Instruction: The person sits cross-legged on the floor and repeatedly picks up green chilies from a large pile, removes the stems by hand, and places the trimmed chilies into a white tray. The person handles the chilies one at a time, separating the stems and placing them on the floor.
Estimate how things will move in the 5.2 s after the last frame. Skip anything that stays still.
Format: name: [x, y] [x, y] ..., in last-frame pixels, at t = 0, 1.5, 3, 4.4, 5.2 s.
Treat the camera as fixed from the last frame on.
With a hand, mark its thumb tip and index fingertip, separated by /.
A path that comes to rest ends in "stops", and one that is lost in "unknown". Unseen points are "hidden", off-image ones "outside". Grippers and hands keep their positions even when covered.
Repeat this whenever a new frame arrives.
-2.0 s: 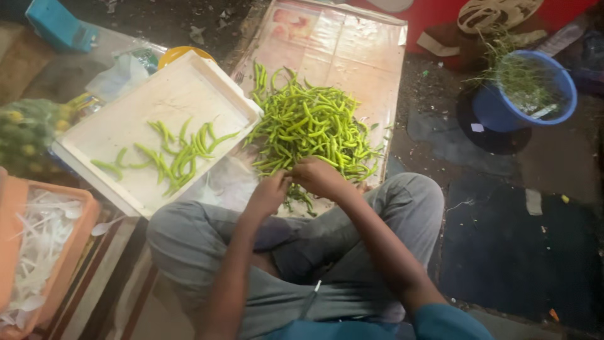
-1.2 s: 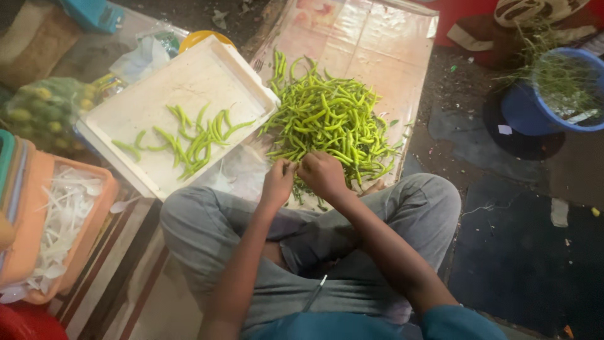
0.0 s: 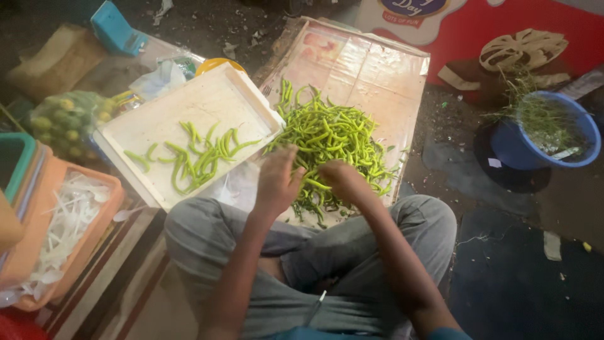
green chili: hidden [328, 154] [311, 180] hidden hidden
left hand: [299, 171]/[293, 155] [260, 161]/[260, 148] [303, 179]/[307, 172] [196, 154]/[163, 139] [298, 191]/[301, 193]
right hand: [325, 174]/[320, 171] [322, 151]/[325, 152] [325, 174]/[321, 171] [309, 193]/[310, 193] [298, 188]/[298, 173]

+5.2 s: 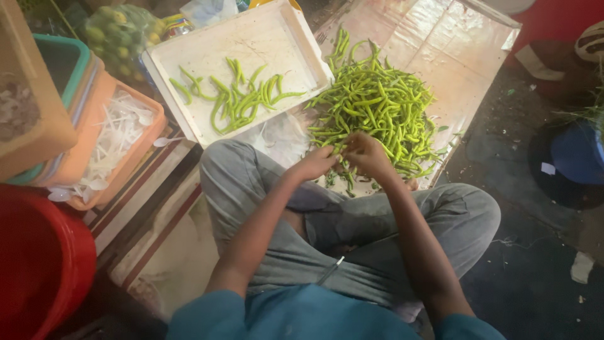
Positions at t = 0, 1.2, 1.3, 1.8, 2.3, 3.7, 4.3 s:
green chili: hidden hidden hidden [323, 128] [332, 151] hidden hidden
left hand: [339, 158]/[340, 161] [252, 99]/[227, 67] [251, 100]/[231, 69] [317, 131]/[322, 128] [330, 156]/[326, 153] [296, 125]/[290, 105] [339, 149]/[345, 156]
right hand: [341, 155]/[344, 140] [347, 156]/[343, 149] [342, 142]/[342, 134] [326, 141]/[329, 135] [335, 155]/[343, 155] [345, 145]/[345, 143] [349, 140]/[347, 137]

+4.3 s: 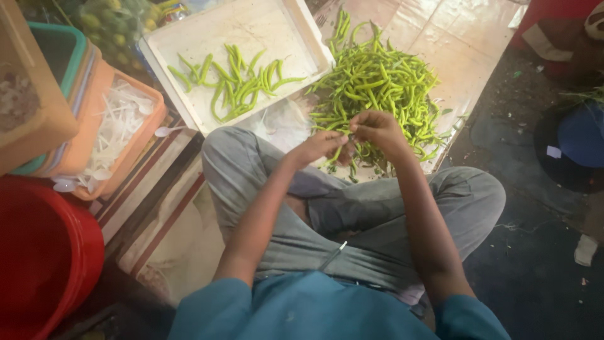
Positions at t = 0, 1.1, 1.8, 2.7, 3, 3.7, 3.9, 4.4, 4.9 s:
long green chili: hidden hidden [327, 118] [332, 143] [334, 139] [305, 109] [327, 117] [342, 124] [348, 125]
left hand: [344, 137]/[350, 144] [256, 77]/[229, 59] [319, 121]/[326, 133] [333, 152]/[333, 143] [335, 146]/[329, 145] [305, 112]/[307, 111] [322, 119]/[325, 125] [343, 131]/[340, 123] [346, 137]/[343, 130]
right hand: [354, 127]/[352, 124] [352, 152]/[347, 144] [338, 121]/[335, 117] [343, 146]/[346, 144] [340, 144]/[346, 142] [341, 142]/[342, 137] [339, 127]/[339, 120] [352, 125]/[350, 120] [356, 128]/[356, 123]

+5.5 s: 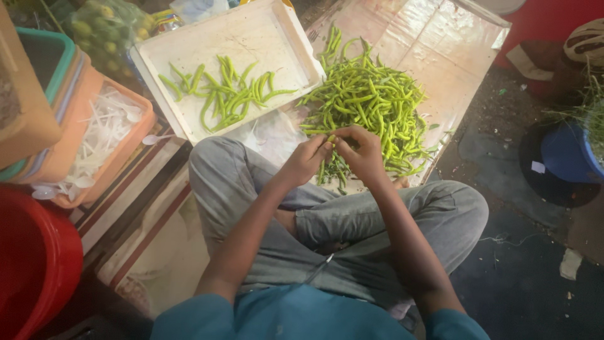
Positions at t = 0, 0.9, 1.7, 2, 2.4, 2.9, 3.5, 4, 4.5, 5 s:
long green chili: [331, 139] [316, 158] hidden hidden hidden hidden hidden hidden hidden hidden
long curved green chili: hidden hidden hidden hidden [349, 134] [327, 134] [319, 142] [322, 139] [321, 142] [322, 136]
left hand: [330, 143]/[328, 150] [322, 141]/[328, 157] [216, 94]/[225, 91] [255, 101]/[257, 91] [339, 149]/[342, 141] [319, 134]/[331, 126] [318, 147]/[315, 140] [322, 144]/[317, 143] [319, 147]/[318, 139] [323, 135]/[324, 137]
right hand: [337, 140]/[336, 134] [343, 138]/[336, 140] [365, 147]/[366, 138] [357, 144]/[361, 141] [350, 137]/[347, 133] [341, 138]/[333, 143] [327, 147]/[328, 141] [325, 141]/[332, 145] [327, 141]/[330, 139] [336, 137]/[336, 128]

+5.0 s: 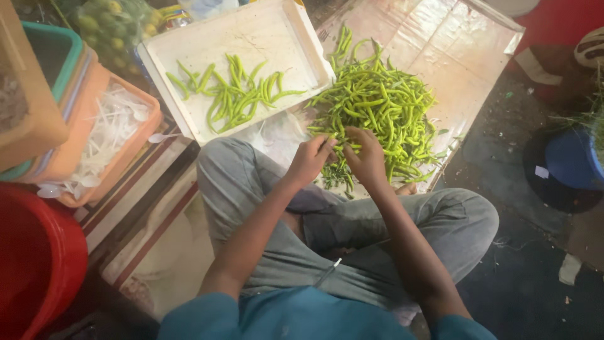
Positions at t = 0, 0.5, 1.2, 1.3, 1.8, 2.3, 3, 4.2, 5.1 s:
long curved green chili: [333, 141] [338, 144] [322, 167] [321, 166] [318, 176] [318, 174] [256, 103] hidden hidden
left hand: [334, 140]/[334, 141] [339, 151]/[335, 146] [334, 149]/[348, 168] [333, 148]/[347, 166] [336, 151]/[341, 164] [336, 153]/[338, 167] [247, 95]/[254, 95] [327, 140]/[341, 142] [335, 151]/[336, 141]
right hand: [347, 142]/[348, 133] [345, 145]/[347, 140] [353, 147]/[349, 145] [351, 147]/[346, 146] [345, 148]/[343, 143] [348, 153]/[347, 147] [360, 166]/[353, 158] [345, 143]/[348, 154] [340, 154]/[349, 158]

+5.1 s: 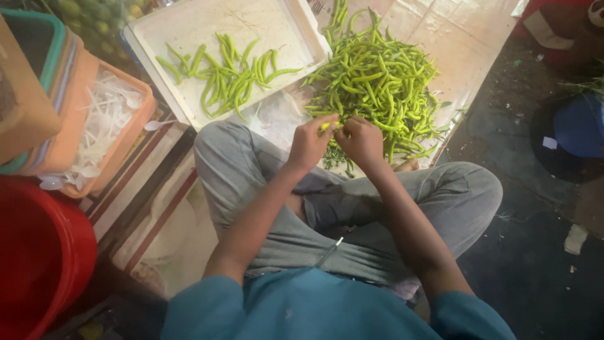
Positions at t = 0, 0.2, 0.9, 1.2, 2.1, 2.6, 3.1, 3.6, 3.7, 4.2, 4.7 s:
slender green chili: [327, 126] [271, 92] [168, 116] stops
curved green chili: hidden hidden hidden [331, 132] [300, 110] [270, 88] [215, 17] [215, 17] [215, 17] [215, 17] hidden
green chili: hidden hidden hidden hidden hidden hidden [326, 136] [331, 139] [330, 138] [295, 105] hidden
left hand: [333, 127]/[334, 116] [284, 91]/[281, 82] [303, 123]/[305, 108] [333, 133]/[336, 137] [301, 110]/[306, 112] [278, 96]/[278, 84] [325, 141]/[329, 135] [329, 145]/[328, 141] [330, 143]/[329, 138] [293, 105]/[296, 98] [293, 108]/[292, 94]
right hand: [339, 130]/[348, 133] [352, 143]/[351, 135] [337, 136]/[334, 133] [335, 129]/[336, 125] [338, 142]/[342, 141] [338, 140]/[336, 136] [326, 144]/[328, 139] [332, 145]/[339, 147] [332, 144]/[340, 145] [346, 133]/[354, 135] [326, 148]/[329, 144]

